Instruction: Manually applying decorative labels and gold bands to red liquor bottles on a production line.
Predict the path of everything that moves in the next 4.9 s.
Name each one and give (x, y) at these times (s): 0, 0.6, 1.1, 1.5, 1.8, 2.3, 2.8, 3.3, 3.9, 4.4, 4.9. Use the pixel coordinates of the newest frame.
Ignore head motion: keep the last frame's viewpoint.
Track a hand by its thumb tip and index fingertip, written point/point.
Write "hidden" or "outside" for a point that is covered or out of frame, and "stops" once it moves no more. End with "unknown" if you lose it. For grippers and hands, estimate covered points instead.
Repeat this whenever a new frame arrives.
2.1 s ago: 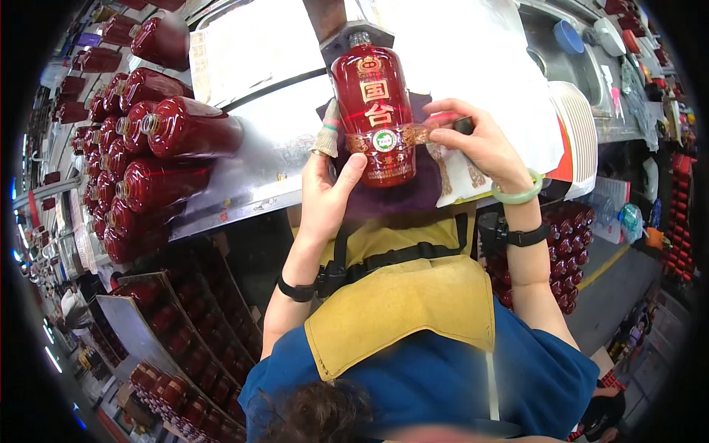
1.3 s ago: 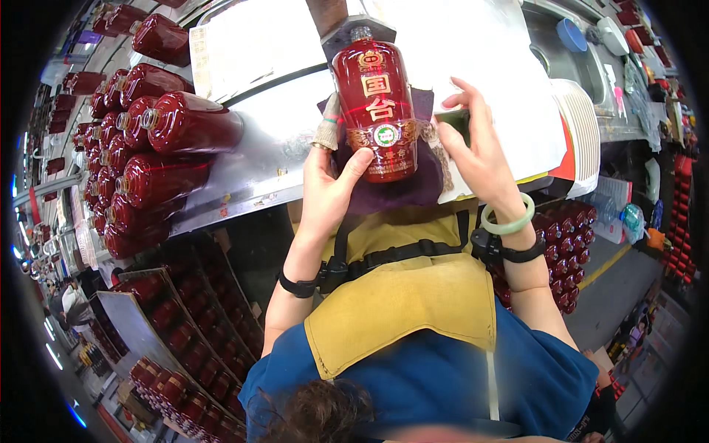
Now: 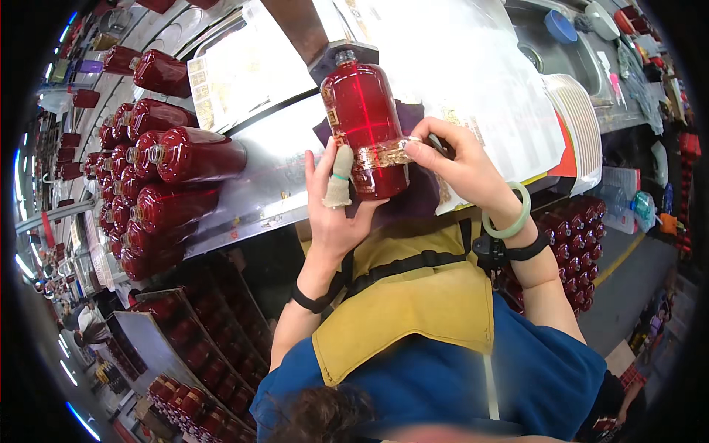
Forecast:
dark green scraper: (441, 145) (432, 149) (440, 138) (417, 148) (416, 145) (442, 133) (422, 153) (416, 157) (399, 162) (377, 106) (357, 176)
left hand: (379, 191)/(345, 146) (375, 195)/(351, 155) (376, 196)/(353, 159) (374, 195)/(354, 158) (372, 189)/(340, 146) (391, 183)/(333, 112) (354, 162)/(322, 122) (383, 186)/(340, 134) (394, 182)/(338, 135) (391, 184)/(330, 146) (382, 191)/(324, 144)
right hand: (405, 151)/(414, 155) (400, 150)/(410, 156) (415, 140)/(423, 126) (420, 145)/(420, 125) (423, 137)/(426, 120) (450, 121)/(445, 104) (426, 143)/(422, 125) (415, 146)/(416, 130) (415, 176)/(399, 166) (396, 131)/(385, 124) (380, 169)/(371, 156)

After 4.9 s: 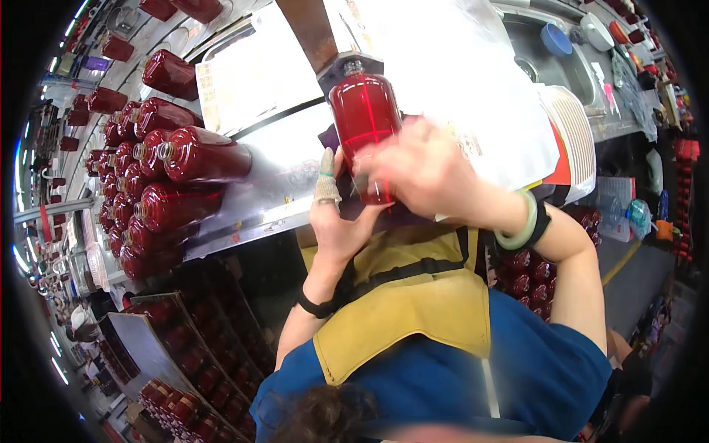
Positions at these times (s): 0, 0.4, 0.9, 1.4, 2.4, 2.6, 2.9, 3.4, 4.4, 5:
red liquor bottle with gold lettering: (366, 128) (366, 134) (368, 131) (370, 134) (367, 134) (367, 135) (367, 135) (363, 136) (347, 147) (361, 133)
dark green scraper: (361, 181) (390, 107) (372, 210) (388, 237) (456, 169) (459, 153) (456, 150) (392, 184) (378, 114) (407, 126)
wide gold patterned label with green emblem: (380, 162) (374, 161) (380, 161) (378, 161) (377, 161) (375, 161) (376, 162) (370, 164) hidden (361, 151)
left hand: (383, 198)/(328, 151) (385, 195)/(334, 149) (379, 200)/(340, 147) (382, 208)/(339, 144) (407, 221)/(386, 176) (405, 212)/(393, 176) (383, 207)/(365, 177) (385, 194)/(347, 146) (374, 190)/(343, 152) (369, 181)/(337, 141)
right hand: (383, 174)/(375, 161) (400, 133)/(391, 126) (387, 197)/(378, 195) (414, 221)/(403, 225) (451, 173)/(454, 164) (459, 158)/(467, 144) (455, 155)/(460, 141) (423, 185)/(411, 181) (376, 133)/(388, 111) (400, 136)/(411, 122)

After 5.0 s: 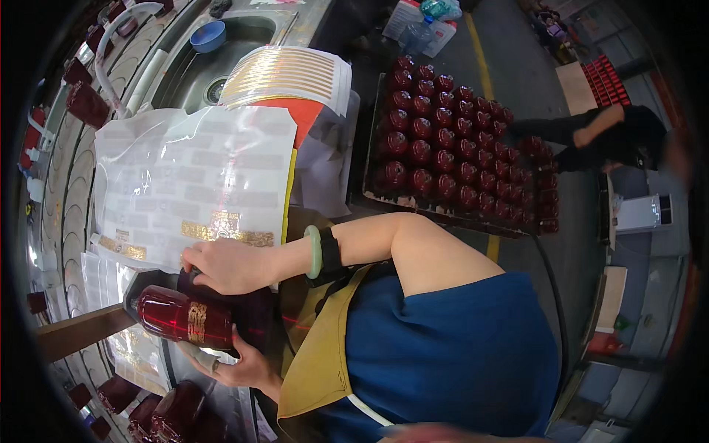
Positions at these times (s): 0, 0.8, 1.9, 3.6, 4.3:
red liquor bottle with gold lettering: (184, 316) (196, 332) (187, 309) (189, 311) (183, 310)
dark green scraper: (192, 274) hidden (187, 295) (210, 337) (225, 298)
wide gold patterned label with green emblem: (197, 322) (202, 335) (210, 321) (208, 306) (199, 305)
left hand: (224, 323)/(183, 339) (232, 322)/(183, 344) (243, 311)/(195, 315) (238, 320)/(193, 337) (225, 296)/(174, 332)
right hand: (197, 284)/(190, 268) (187, 333)/(179, 334) (200, 281)/(187, 288) (233, 322)/(219, 334) (219, 289)/(210, 297)

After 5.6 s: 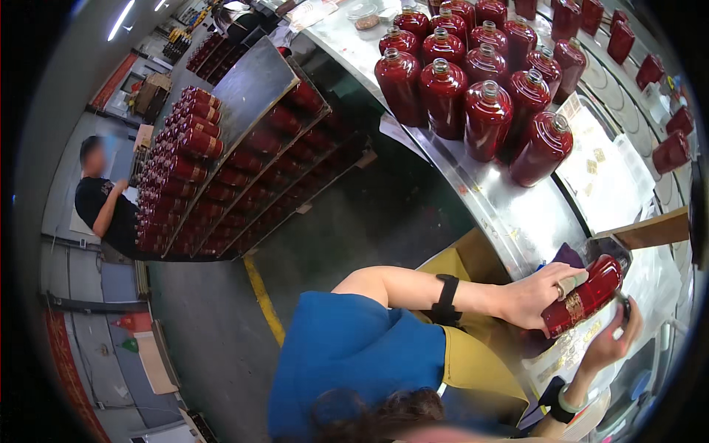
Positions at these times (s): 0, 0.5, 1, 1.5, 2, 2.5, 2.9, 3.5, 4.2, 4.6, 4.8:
red liquor bottle with gold lettering: (584, 296) (585, 296) (582, 296) (581, 292) (579, 287) (579, 287) (580, 294) (574, 285) (574, 283) (572, 281) (576, 286)
dark green scraper: (624, 307) (604, 303) (620, 289) (634, 275) (574, 340) (576, 330) (581, 341) hidden hidden hidden hidden
wide gold patterned label with green emblem: (574, 307) (575, 310) (566, 305) (565, 310) (561, 302) (563, 300) (565, 310) (559, 298) (558, 298) (555, 297) (561, 301)
left hand: (555, 328)/(583, 286) (557, 330)/(586, 282) (547, 325)/(576, 286) (544, 320)/(580, 266) (533, 314)/(563, 297) (532, 304)/(549, 295) (535, 314)/(569, 282) (534, 308)/(572, 271) (536, 306)/(574, 268) (533, 308)/(569, 266) (538, 312)/(575, 266)
right hand: (612, 312)/(619, 302) (602, 319)/(607, 310) (581, 314)/(588, 305) (624, 286)/(631, 281) (568, 341)/(580, 340) (580, 332)/(583, 338) (585, 343)/(589, 346) (603, 416)/(596, 422) (595, 420)/(592, 421) (628, 391)/(626, 394) (614, 377)/(615, 378)

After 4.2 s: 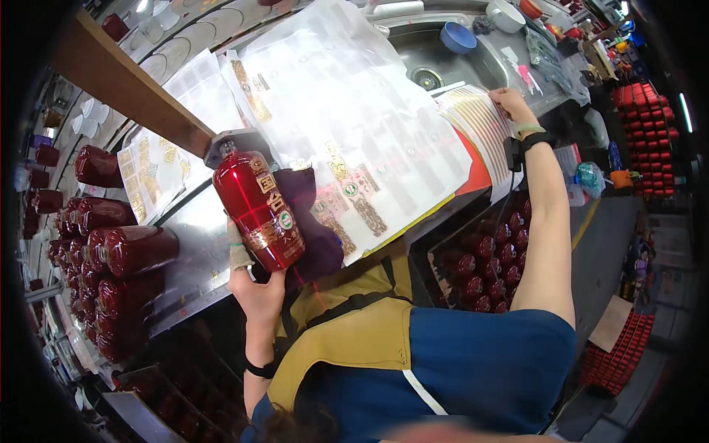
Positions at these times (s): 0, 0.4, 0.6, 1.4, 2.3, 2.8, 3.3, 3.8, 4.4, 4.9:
dark green scraper: hidden hidden hidden (386, 209) (339, 243) (337, 243) (338, 244) (343, 239) (337, 244) (337, 246)
thin gold band strip: hidden (443, 88) (432, 101) (337, 213) (293, 256) (293, 256) (293, 256) (301, 251) (292, 256) (295, 256)
left hand: (281, 254)/(234, 219) (283, 259)/(232, 225) (289, 252)/(233, 216) (290, 254)/(257, 225) (275, 257)/(245, 227) (278, 258)/(244, 227) (276, 258)/(247, 227) (289, 256)/(250, 225) (275, 270)/(246, 258) (280, 266)/(281, 264)
right hand: (487, 92)/(489, 96) (458, 55)/(462, 56) (437, 77)/(439, 74) (356, 213)/(361, 209) (307, 251)/(317, 248) (307, 250)/(318, 248) (307, 250)/(318, 248) (314, 244)/(325, 243) (305, 250)/(316, 246) (304, 252)/(316, 247)

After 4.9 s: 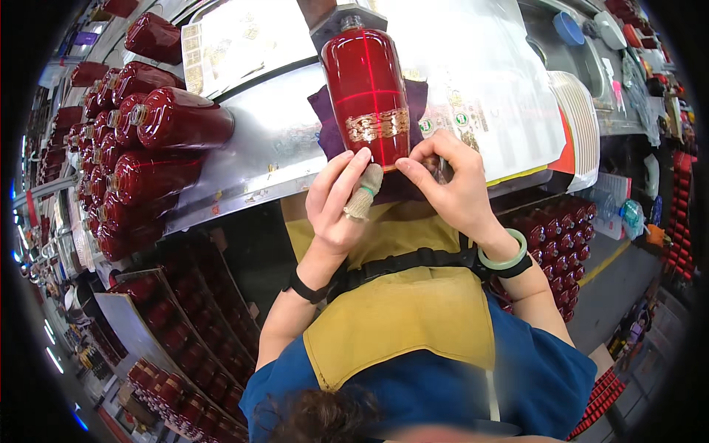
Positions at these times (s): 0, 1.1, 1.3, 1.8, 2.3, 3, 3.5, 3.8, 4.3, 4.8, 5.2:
dark green scraper: (442, 169) (465, 165) (463, 163) (467, 171) (474, 173) (482, 173) (486, 176) (485, 177) (487, 179) (485, 176) (485, 173)
thin gold band strip: (389, 167) (395, 167) (399, 165) (393, 168) (396, 170) (401, 168) stops
left hand: (364, 175)/(370, 171) (358, 170)/(360, 162) (364, 172)/(373, 164) (361, 172)/(352, 158) (358, 170)/(352, 154) (368, 169)/(355, 136) (370, 165)/(336, 115) stops
right hand: (402, 165)/(416, 164) (424, 167)/(434, 168) (424, 163)/(432, 165) (427, 172)/(436, 170) (431, 174)/(439, 171) (436, 173)/(443, 170) (443, 176)/(449, 174) (442, 177)/(448, 175) (441, 178)/(446, 174) (440, 173)/(446, 171) (441, 172)/(446, 170)

